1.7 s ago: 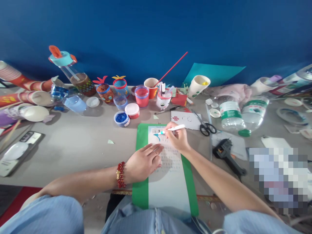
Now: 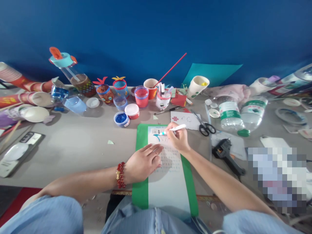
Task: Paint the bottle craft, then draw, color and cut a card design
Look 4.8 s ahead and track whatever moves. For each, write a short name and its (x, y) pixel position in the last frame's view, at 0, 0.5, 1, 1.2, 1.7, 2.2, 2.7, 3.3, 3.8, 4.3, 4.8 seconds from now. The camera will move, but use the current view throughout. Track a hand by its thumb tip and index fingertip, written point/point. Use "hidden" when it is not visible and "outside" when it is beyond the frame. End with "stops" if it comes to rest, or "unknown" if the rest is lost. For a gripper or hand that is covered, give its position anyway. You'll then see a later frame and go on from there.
white marker with teal tip: (174, 129) (175, 130) (176, 130) (176, 130) (176, 130) (179, 139) (178, 139) (180, 140) (180, 139) (182, 135) (180, 135)
right hand: (168, 131)/(169, 136) (169, 131)/(169, 136) (169, 131)/(170, 136) (169, 132)/(170, 137) (170, 132)/(168, 134) (171, 139)/(172, 143) (171, 139)/(172, 143) (173, 139)/(173, 144) (173, 139)/(174, 144) (174, 135)/(173, 135) (172, 134)/(172, 137)

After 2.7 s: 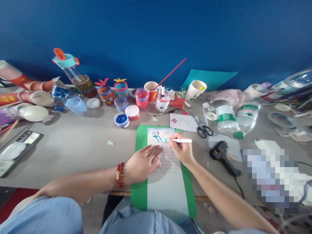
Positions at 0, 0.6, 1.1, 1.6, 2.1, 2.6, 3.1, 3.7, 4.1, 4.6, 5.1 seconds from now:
right hand: (170, 140)/(171, 144) (172, 141)/(172, 145) (172, 140)/(173, 145) (173, 136)/(172, 136) (171, 135)/(171, 138) (171, 136)/(171, 138) (171, 136)/(171, 139) stops

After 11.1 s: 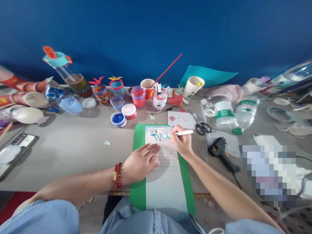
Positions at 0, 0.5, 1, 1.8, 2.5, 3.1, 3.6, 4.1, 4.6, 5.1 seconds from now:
right hand: (172, 134)/(172, 138) (172, 134)/(172, 138) (172, 135)/(172, 139) (171, 136)/(173, 140) (171, 137)/(172, 141) (172, 132)/(171, 132) (172, 138)/(173, 141) (169, 139)/(170, 143) stops

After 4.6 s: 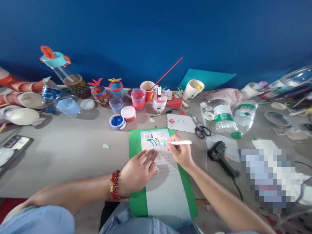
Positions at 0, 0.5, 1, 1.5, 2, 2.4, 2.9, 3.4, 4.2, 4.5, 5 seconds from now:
white marker with teal tip: (176, 143) (177, 142) (177, 142) (178, 141) (179, 141) (180, 141) (181, 141) (180, 140) (181, 141) (181, 141) (184, 140)
right hand: (168, 142)/(169, 147) (168, 142)/(169, 147) (168, 141)/(170, 146) (169, 140)/(170, 146) (170, 140)/(171, 145) (171, 139)/(171, 144) (171, 139)/(172, 144) (171, 139)/(172, 145) (172, 139)/(173, 144) stops

